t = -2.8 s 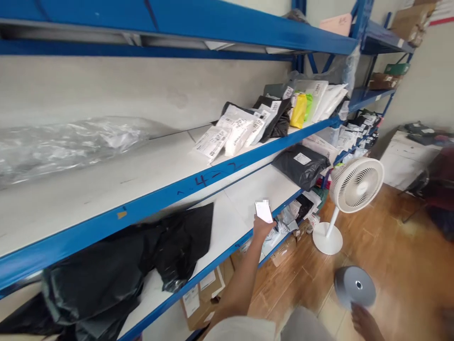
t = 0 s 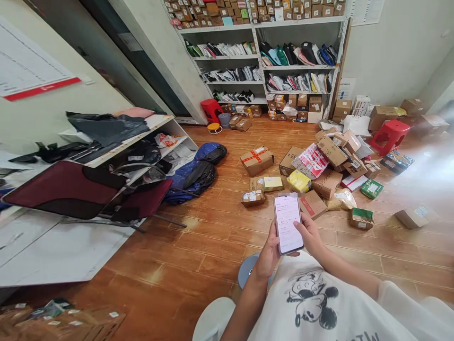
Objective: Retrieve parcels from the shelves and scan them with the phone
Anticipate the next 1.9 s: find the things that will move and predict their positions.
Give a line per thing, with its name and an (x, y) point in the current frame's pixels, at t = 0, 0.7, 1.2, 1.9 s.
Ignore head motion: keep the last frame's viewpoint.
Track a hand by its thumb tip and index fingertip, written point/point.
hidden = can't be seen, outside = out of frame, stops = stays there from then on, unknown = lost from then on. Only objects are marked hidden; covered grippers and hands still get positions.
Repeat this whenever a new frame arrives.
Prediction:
smartphone: (288, 224) (291, 220) (294, 219) (300, 216)
left hand: (282, 236)/(284, 212) (282, 230)/(284, 209) (286, 228)/(288, 207) (288, 224)/(292, 207)
right hand: (292, 222)/(290, 222) (308, 233)/(305, 207) (304, 223)/(293, 196) (306, 219)/(297, 190)

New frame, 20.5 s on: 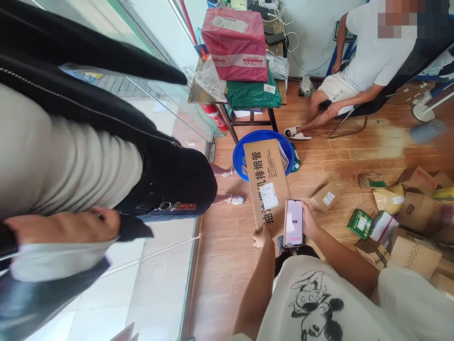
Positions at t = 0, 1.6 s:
right hand: (299, 200)/(292, 210) (296, 214)/(295, 212)

